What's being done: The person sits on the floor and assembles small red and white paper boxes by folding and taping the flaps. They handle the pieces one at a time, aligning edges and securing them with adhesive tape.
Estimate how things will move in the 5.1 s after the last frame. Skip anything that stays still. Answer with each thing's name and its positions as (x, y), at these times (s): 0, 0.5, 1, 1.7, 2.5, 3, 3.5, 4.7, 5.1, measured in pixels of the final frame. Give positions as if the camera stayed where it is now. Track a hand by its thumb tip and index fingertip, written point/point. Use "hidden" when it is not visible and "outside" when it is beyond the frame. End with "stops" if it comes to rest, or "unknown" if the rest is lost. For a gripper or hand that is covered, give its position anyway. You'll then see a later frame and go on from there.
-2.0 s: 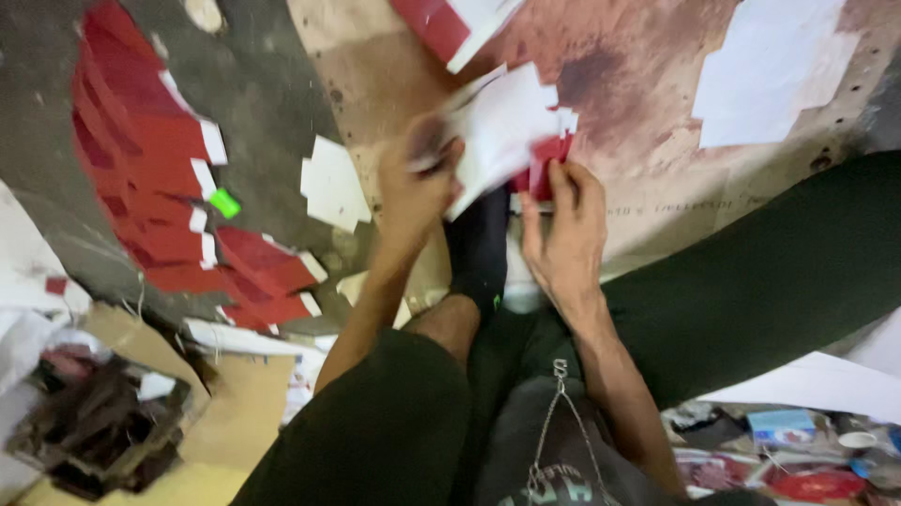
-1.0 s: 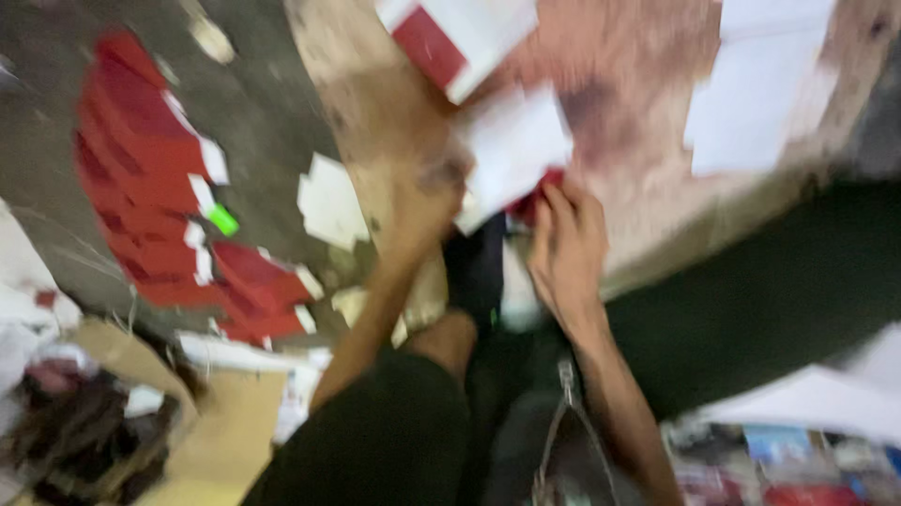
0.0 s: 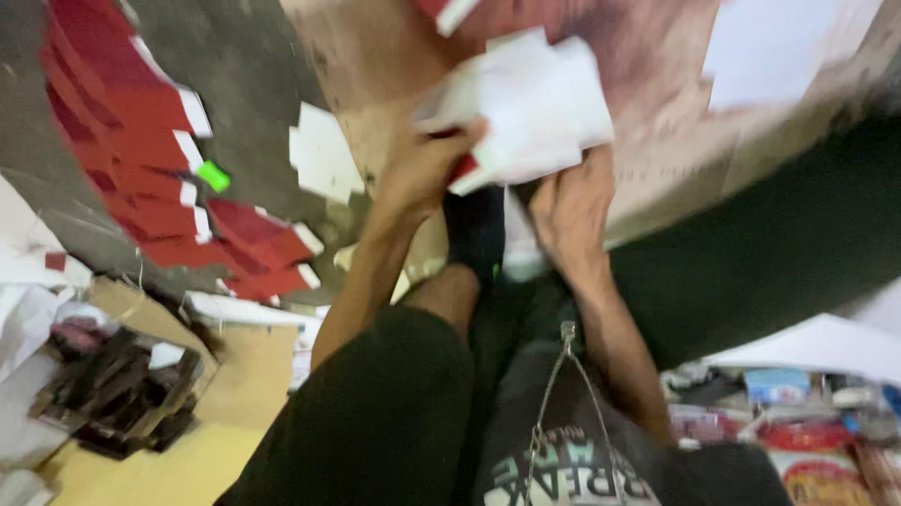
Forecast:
stack of red and white box blanks: (528, 112) (529, 98) (526, 137) (538, 157) (508, 150) (505, 127) (533, 134) (518, 169) (508, 112)
left hand: (488, 143)/(492, 136) (496, 137)/(495, 139) (488, 124)/(481, 97) (498, 141)/(485, 99) (468, 171)/(453, 145) (483, 150)/(481, 136) (500, 174)/(495, 160) (497, 163)/(485, 131) (473, 153)/(474, 136)
right hand: (556, 183)/(566, 169) (556, 145)/(560, 137) (567, 148)/(573, 117) (572, 177)/(588, 140) (577, 300)/(564, 269) (545, 194)/(550, 170) (545, 188)/(561, 183) (552, 159)/(562, 122) (546, 202)/(547, 177)

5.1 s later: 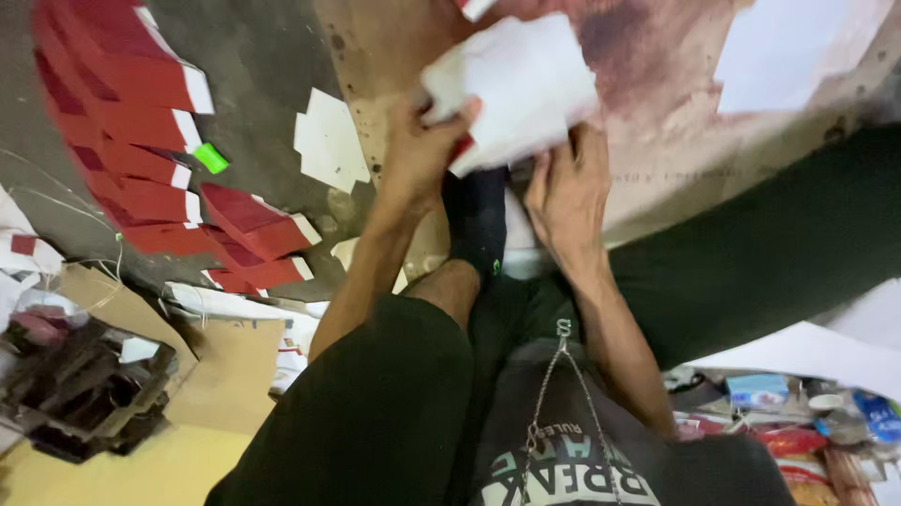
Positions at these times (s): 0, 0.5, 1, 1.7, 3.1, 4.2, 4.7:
stack of red and white box blanks: (514, 91) (521, 98) (518, 108) (508, 73) (520, 122) (476, 82) (510, 115)
left hand: (478, 130)/(477, 115) (487, 126)/(467, 97) (486, 132)/(478, 111) (482, 106)/(473, 82) (499, 113)/(479, 98) (460, 106)/(448, 104) (491, 132)/(484, 110)
right hand: (548, 183)/(550, 158) (547, 185)/(552, 173) (544, 172)/(547, 148) (551, 181)/(555, 152) (541, 154)/(554, 119) (534, 171)/(543, 153) (543, 173)/(557, 144)

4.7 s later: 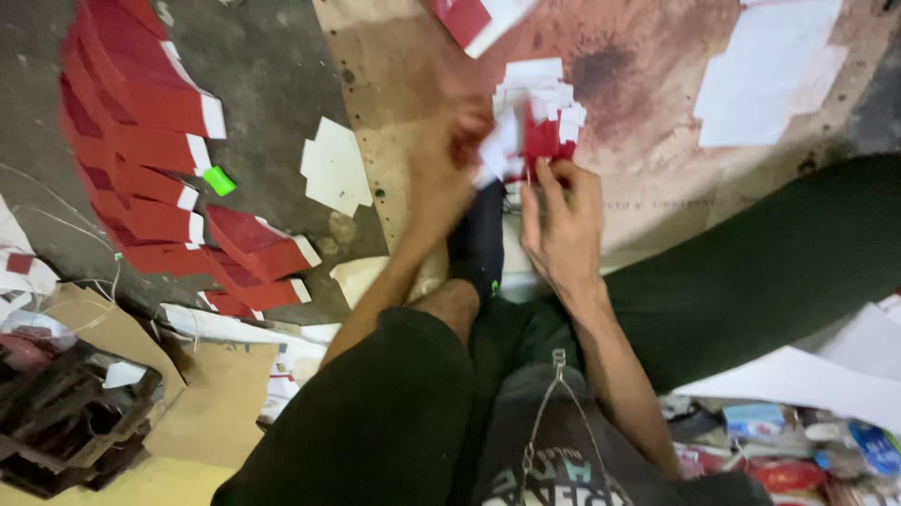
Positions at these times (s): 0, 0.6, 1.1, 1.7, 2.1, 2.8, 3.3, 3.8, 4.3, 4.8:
stack of red and white box blanks: (500, 143) (520, 142) (523, 153) (523, 159) (523, 159) hidden hidden hidden hidden hidden
stack of red and white box blanks: (481, 20) (481, 20) (481, 20) (481, 20) (455, 3) (543, 147) (531, 133) (494, 126) (500, 140) (497, 136)
left hand: (482, 159)/(476, 139) (512, 160)/(492, 111) (500, 165)/(525, 112) (518, 190)/(505, 100) (453, 14)/outside (492, 148)/(494, 115) (484, 176)/(497, 137) (444, 171)/(456, 114) (483, 151)/(465, 106) (479, 171)/(465, 134)
right hand: (532, 195)/(544, 168) (544, 184)/(552, 164) (519, 195)/(539, 139) (565, 52)/(576, 27) outside (572, 136)/(579, 119) (526, 145)/(558, 121) (520, 208)/(530, 183) (541, 167)/(553, 138) (540, 191)/(549, 166)

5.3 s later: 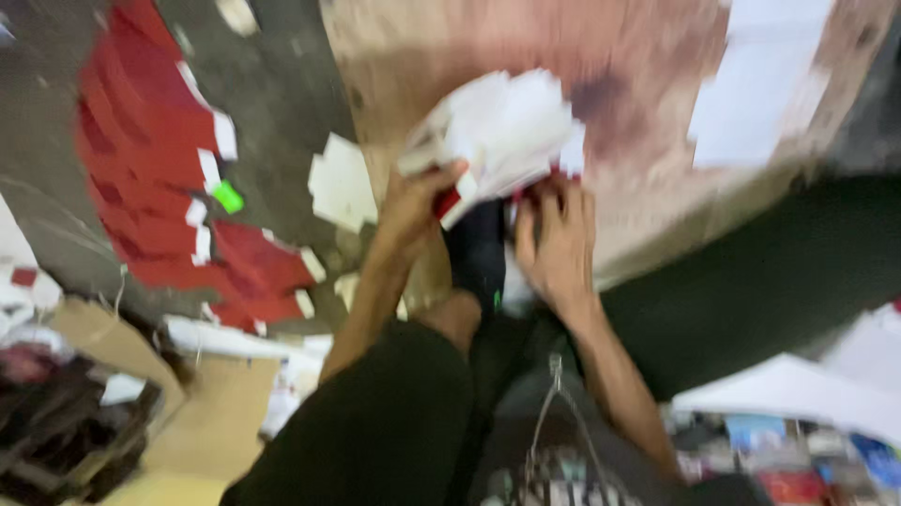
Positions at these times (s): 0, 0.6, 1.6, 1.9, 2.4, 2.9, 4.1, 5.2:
stack of red and white box blanks: (493, 141) (511, 193) (502, 166) (491, 132) (499, 150) (509, 168) (505, 156) (478, 156)
left hand: (480, 189)/(469, 158) (487, 176)/(474, 141) (476, 159)/(465, 129) (460, 171)/(457, 148) (490, 219)/(474, 179) (473, 198)/(462, 164) (476, 161)/(470, 135) (453, 161)/(442, 136)
right hand: (539, 219)/(545, 194) (544, 182)/(548, 160) (546, 170)/(553, 147) (539, 212)/(540, 192) (535, 220)/(540, 200) (537, 207)/(543, 189) (533, 188)/(539, 167) (521, 195)/(544, 167)

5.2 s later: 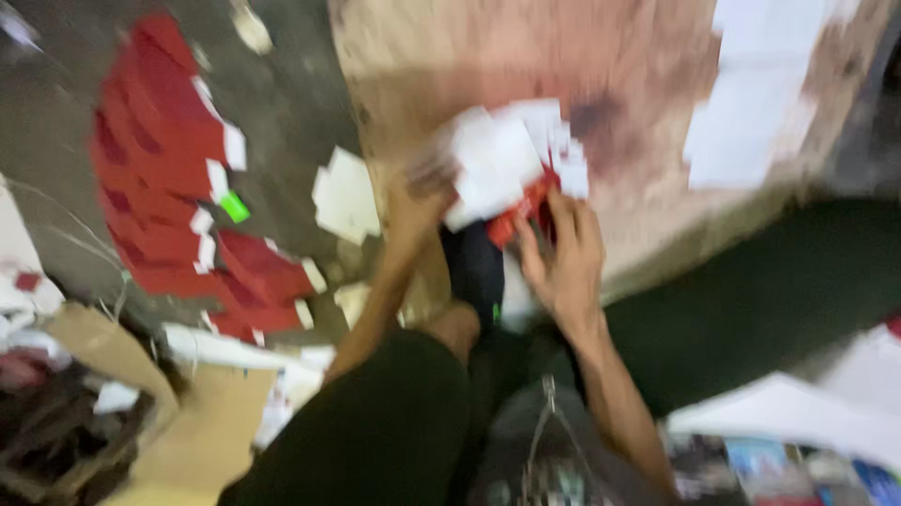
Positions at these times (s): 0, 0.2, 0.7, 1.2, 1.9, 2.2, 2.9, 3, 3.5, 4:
stack of red and white box blanks: (486, 166) (424, 148) (474, 179) (483, 181) (424, 182) (448, 181) (452, 123) (505, 182) (490, 162) (483, 146)
left hand: (461, 170)/(451, 146) (425, 156)/(420, 128) (454, 184)/(454, 156) (467, 191)/(480, 165) (413, 198)/(413, 179) (418, 177)/(406, 159) (466, 156)/(460, 143) (490, 170)/(479, 152) (459, 154)/(437, 130) (481, 189)/(466, 173)
right hand: (528, 206)/(552, 180) (524, 203)/(555, 175) (540, 199)/(554, 176) (526, 198)/(560, 158) (539, 197)/(550, 177) (522, 215)/(535, 184) (539, 210)/(550, 188) (540, 195)/(544, 178) (546, 305)/(535, 278) (535, 234)/(547, 210)

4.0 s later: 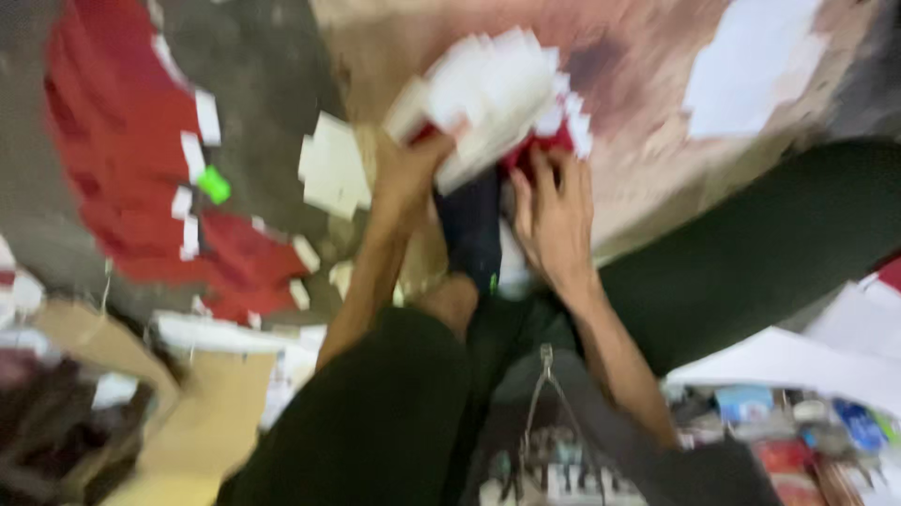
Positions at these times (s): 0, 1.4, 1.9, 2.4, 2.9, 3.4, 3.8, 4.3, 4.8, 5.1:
stack of red and white box blanks: (479, 105) (516, 130) (515, 137) (489, 107) (522, 113) (524, 137) (517, 135) (464, 93) (525, 118) (523, 127)
left hand: (477, 151)/(461, 135) (502, 132)/(476, 113) (496, 117)/(479, 88) (492, 99)/(482, 78) (498, 128)/(480, 120) (495, 128)/(480, 116) (495, 127)/(477, 117) (477, 104)/(466, 105) (513, 141)/(496, 106) (498, 141)/(501, 72)
right hand: (533, 198)/(545, 173) (536, 154)/(551, 114) (537, 148)/(546, 127) (535, 155)/(547, 129) (578, 151)/(585, 143) (534, 159)/(544, 134) (541, 159)/(551, 138) (554, 136)/(554, 126) (551, 142)/(551, 139) (526, 151)/(540, 141)

